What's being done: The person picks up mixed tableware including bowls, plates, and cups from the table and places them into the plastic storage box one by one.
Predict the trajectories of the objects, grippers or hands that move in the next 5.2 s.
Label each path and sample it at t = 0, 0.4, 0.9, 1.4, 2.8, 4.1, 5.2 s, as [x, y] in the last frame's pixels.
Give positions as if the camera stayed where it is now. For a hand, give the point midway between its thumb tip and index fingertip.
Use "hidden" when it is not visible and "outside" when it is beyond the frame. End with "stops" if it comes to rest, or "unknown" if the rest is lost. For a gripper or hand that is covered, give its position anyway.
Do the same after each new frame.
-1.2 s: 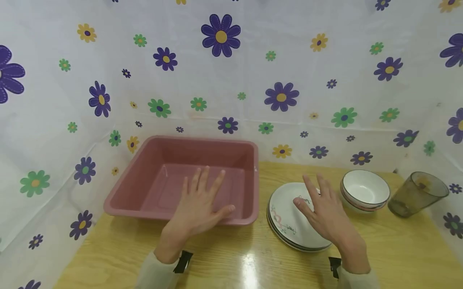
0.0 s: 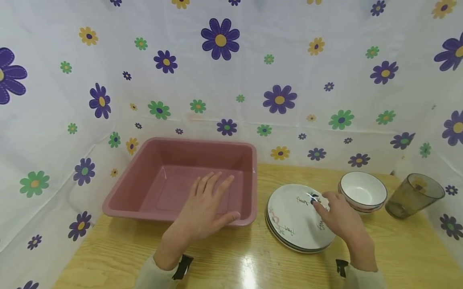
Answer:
right hand: [306, 195] [311, 198] [316, 203] unknown

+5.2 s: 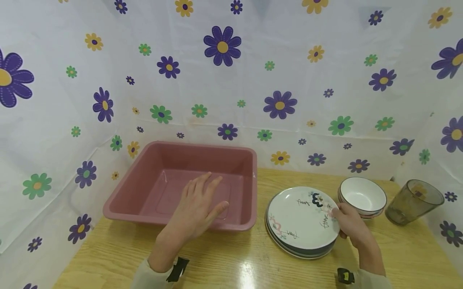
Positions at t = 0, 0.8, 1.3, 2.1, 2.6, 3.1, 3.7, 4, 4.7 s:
white floral plate: [304, 218] [304, 217] [305, 217] [308, 214] [309, 211] [311, 209] [309, 207] stops
right hand: [319, 206] [319, 204] [320, 203] [324, 201] [326, 199] [327, 195] [328, 193] [327, 192] [325, 190]

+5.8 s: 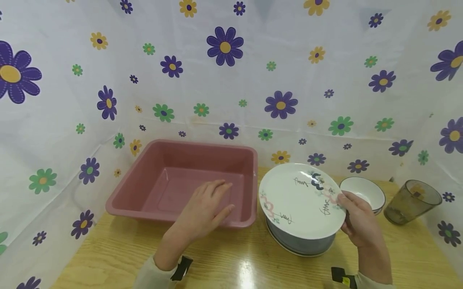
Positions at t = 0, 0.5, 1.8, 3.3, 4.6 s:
white floral plate: [302, 201] [299, 202] [284, 214] [275, 219] [266, 218]
right hand: [323, 188] [319, 189] [306, 192] [297, 194] [289, 194]

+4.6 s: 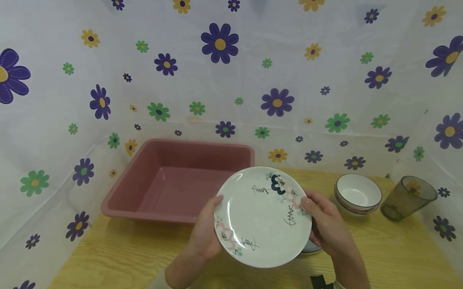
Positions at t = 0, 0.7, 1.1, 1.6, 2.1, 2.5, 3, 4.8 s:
white floral plate: [263, 217] [262, 217] [259, 217] [253, 212] [240, 200] [228, 191] [205, 178] [177, 171]
left hand: [223, 188] [220, 187] [217, 185] [213, 182] [201, 175] [189, 171] [167, 164] [142, 148]
right hand: [286, 192] [284, 194] [281, 194] [280, 194] [278, 197] [276, 198] [276, 200] [277, 209]

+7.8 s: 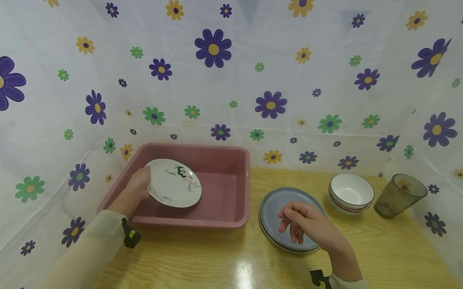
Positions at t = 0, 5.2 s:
white floral plate: [173, 183] [174, 193]
left hand: [147, 166] [151, 186]

